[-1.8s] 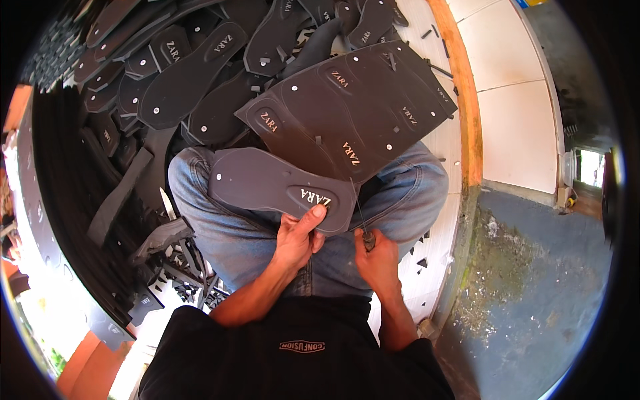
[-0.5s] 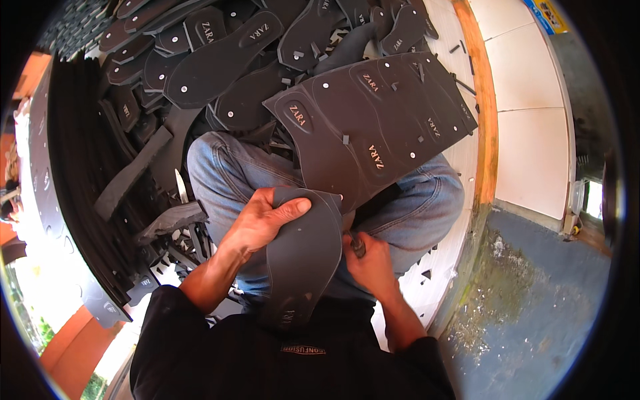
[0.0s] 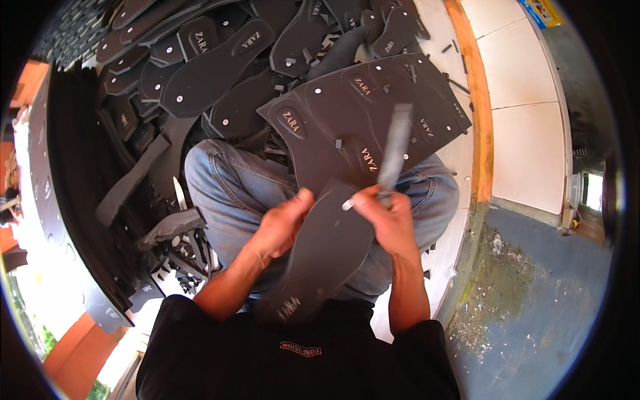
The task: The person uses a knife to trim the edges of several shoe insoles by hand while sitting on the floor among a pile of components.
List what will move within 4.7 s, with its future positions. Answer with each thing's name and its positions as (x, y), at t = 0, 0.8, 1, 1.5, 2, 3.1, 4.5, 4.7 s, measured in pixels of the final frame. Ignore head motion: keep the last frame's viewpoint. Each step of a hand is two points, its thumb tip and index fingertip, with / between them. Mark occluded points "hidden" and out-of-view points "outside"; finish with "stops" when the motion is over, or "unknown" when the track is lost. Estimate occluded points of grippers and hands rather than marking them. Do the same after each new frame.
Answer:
black foam insole: (322, 250) (304, 188) (293, 194) (238, 21) outside stops
narrow trimming knife with wrapped handle: (393, 160) (374, 234) (363, 229) (377, 205) (390, 198) (342, 197) (343, 176) (343, 189)
kitchen knife with black handle: (181, 197) (181, 197) (181, 197) (181, 197) (180, 202) (293, 157) (262, 162) (255, 192)
left hand: (301, 195)/(321, 202) (322, 211)/(322, 202) (314, 221)/(313, 210) (256, 53)/(263, 46) (191, 210)/(193, 207) (260, 205)/(271, 203) (254, 211)/(264, 216) (262, 210)/(259, 201)
right hand: (370, 187)/(366, 196) (369, 246)/(376, 261) (361, 242)/(368, 253) (363, 223)/(370, 235) (369, 218)/(373, 227) (349, 223)/(338, 222) (344, 200)/(342, 211) (343, 201)/(335, 218)

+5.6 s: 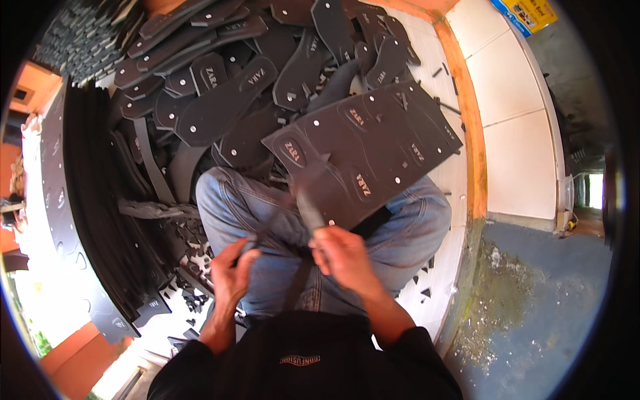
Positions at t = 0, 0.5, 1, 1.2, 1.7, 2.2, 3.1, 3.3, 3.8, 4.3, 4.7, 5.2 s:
narrow trimming knife with wrapped handle: (313, 220) (411, 233) (435, 246) (416, 251) (359, 283) (350, 282) (332, 230) hidden hidden hidden (353, 149) (400, 229)
kitchen knife with black handle: (266, 228) (200, 228) (197, 214) stops
black foam sheet embossed with insoles: (362, 152) (362, 152) (382, 155) (368, 174) (348, 193) (347, 192) (333, 192) (329, 191) (326, 187) (380, 154) stops
black foam insole: hidden hidden hidden hidden hidden hidden hidden hidden (289, 226) (261, 245) (248, 253) (309, 201)
left hand: (242, 249)/(235, 240) (204, 241)/(202, 232) (334, 190)/(346, 183) (315, 223)/(324, 218) (297, 243)/(305, 241) (299, 244)/(306, 243) (298, 249)/(305, 245) (297, 248)/(305, 245) (296, 248)/(302, 245) (251, 289)/(259, 280) (202, 263)/(214, 270) (346, 196)/(354, 212)
right hand: (329, 230)/(321, 241) (392, 248)/(399, 237) (404, 258)/(408, 253) (393, 262)/(398, 253) (354, 301)/(354, 297) (350, 295)/(348, 292) (329, 251)/(331, 234) (327, 242)/(329, 223) (295, 216)/(301, 196) (272, 177)/(284, 159) (310, 180)/(309, 189) (383, 233)/(387, 248)

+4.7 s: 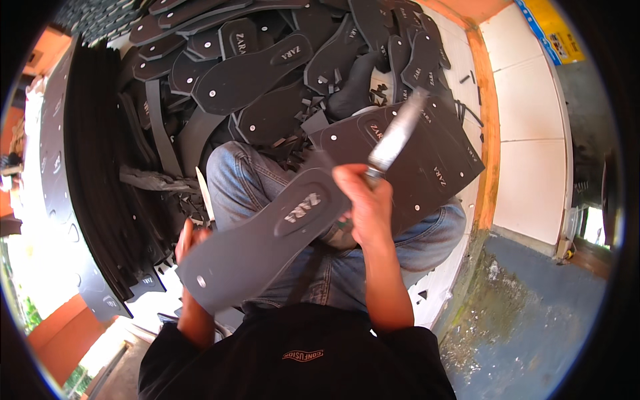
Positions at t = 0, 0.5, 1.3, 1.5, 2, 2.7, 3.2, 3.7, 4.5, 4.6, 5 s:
narrow trimming knife with wrapped handle: (390, 145) (417, 231) (396, 209) (393, 202) (406, 153) (369, 258) (371, 222) (404, 259) (374, 213) (393, 219) (368, 263)
black foam insole: (265, 240) (338, 191) (332, 165) (326, 164) (316, 215) (310, 264) (335, 275) (335, 172) (316, 221) (317, 220) (300, 234)
left hand: (210, 246)/(223, 255) (372, 191)/(376, 208) (368, 156)/(374, 171) (365, 154)/(367, 173) (355, 233)/(358, 237) (305, 192)/(308, 203) (348, 218)/(338, 226) (358, 209)/(352, 199) (339, 268)/(339, 261) (341, 264)/(342, 260) (268, 175)/(277, 176)
right hand: (341, 171)/(338, 179) (402, 233)/(401, 248) (391, 225)/(398, 235) (388, 216)/(395, 225) (384, 177)/(382, 189) (358, 258)/(372, 271) (366, 219)/(375, 224) (395, 251)/(400, 264) (363, 235)/(367, 239) (368, 235)/(365, 242) (341, 280)/(347, 283)

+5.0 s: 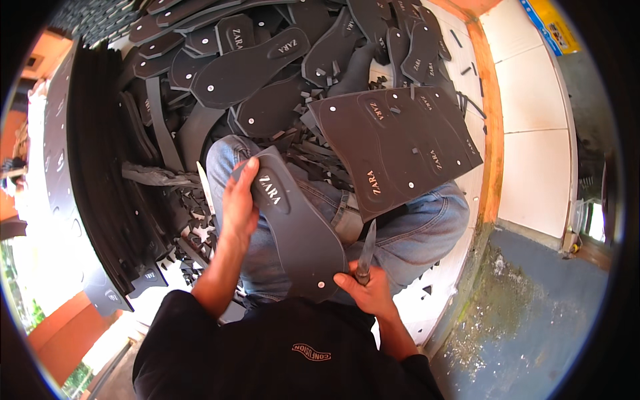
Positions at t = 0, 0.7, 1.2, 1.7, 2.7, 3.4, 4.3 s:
narrow trimming knife with wrapped handle: (367, 255) (353, 222) (405, 251) (376, 248) (403, 232) (369, 279) (360, 263)
black foam sheet embossed with insoles: (395, 145) (395, 145) (395, 145) (395, 145) (395, 145) (367, 176) (354, 175)
black foam insole: (295, 225) (305, 265) (308, 154) (320, 193) outside hidden hidden
left hand: (262, 168)/(273, 169) (326, 214)/(329, 210) (326, 198)/(325, 186) (347, 220)/(346, 211) (304, 149)/(308, 156) (322, 211)/(329, 212) (321, 221)/(327, 220)
right hand: (340, 272)/(346, 276) (346, 227)/(357, 234) (391, 241)/(397, 259) (372, 261)/(379, 268) (386, 239)/(389, 256) (360, 286)/(367, 296) (357, 266)/(360, 272)

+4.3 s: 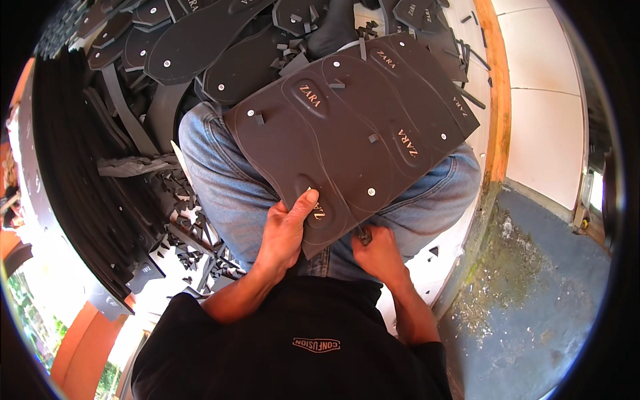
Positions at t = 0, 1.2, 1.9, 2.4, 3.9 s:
narrow trimming knife with wrapped handle: (361, 232) (319, 143) (302, 113) (269, 95) (396, 177)
black foam sheet embossed with insoles: (348, 135) (344, 123) (336, 123) (403, 91) (403, 91)
black foam insole: hidden hidden hidden (282, 178) (315, 122)
left hand: (313, 191)/(320, 189) (316, 181)/(323, 192) (316, 193)/(323, 196) (298, 199)/(310, 209) (341, 124)/(351, 132)
right hand: (357, 236)/(362, 242) (322, 187)/(329, 170) (322, 150)/(331, 139) (303, 120)/(314, 116) (389, 190)/(395, 206)

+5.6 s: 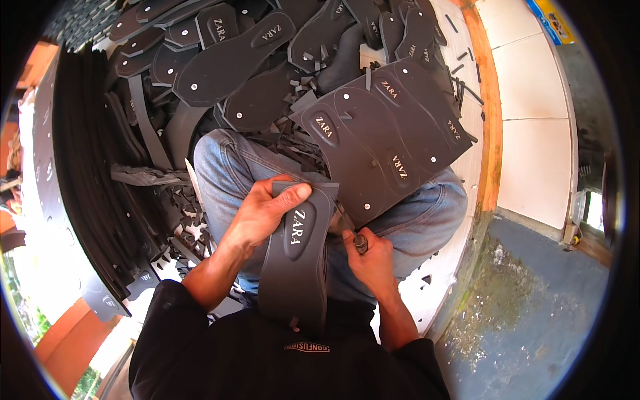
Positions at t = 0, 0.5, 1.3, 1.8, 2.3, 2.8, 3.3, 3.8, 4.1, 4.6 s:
narrow trimming knife with wrapped handle: (355, 235) (417, 177) (382, 227) (396, 184) (388, 200) (381, 207) (381, 172) (376, 232) (358, 237) (366, 231)
black foam insole: (296, 258) (299, 198) (315, 167) (302, 182) (311, 143) (314, 152) (311, 173) (294, 207) (300, 255) (313, 263)
left hand: (307, 186)/(313, 193) (219, 146)/(230, 143) (355, 207)/(353, 197) (342, 228)/(341, 217) (362, 151)/(359, 152) (361, 149)/(360, 150) (359, 195)/(359, 192) (248, 155)/(258, 156) (302, 187)/(299, 196) (329, 208)/(329, 207)
right hand: (346, 237)/(356, 245) (391, 192)/(391, 204) (378, 238)/(382, 247) (373, 207)/(364, 215) (375, 206)/(380, 223) (376, 215)/(380, 231) (371, 184)/(379, 194) (349, 257)/(352, 260) (350, 239)/(366, 251) (357, 227)/(366, 232)

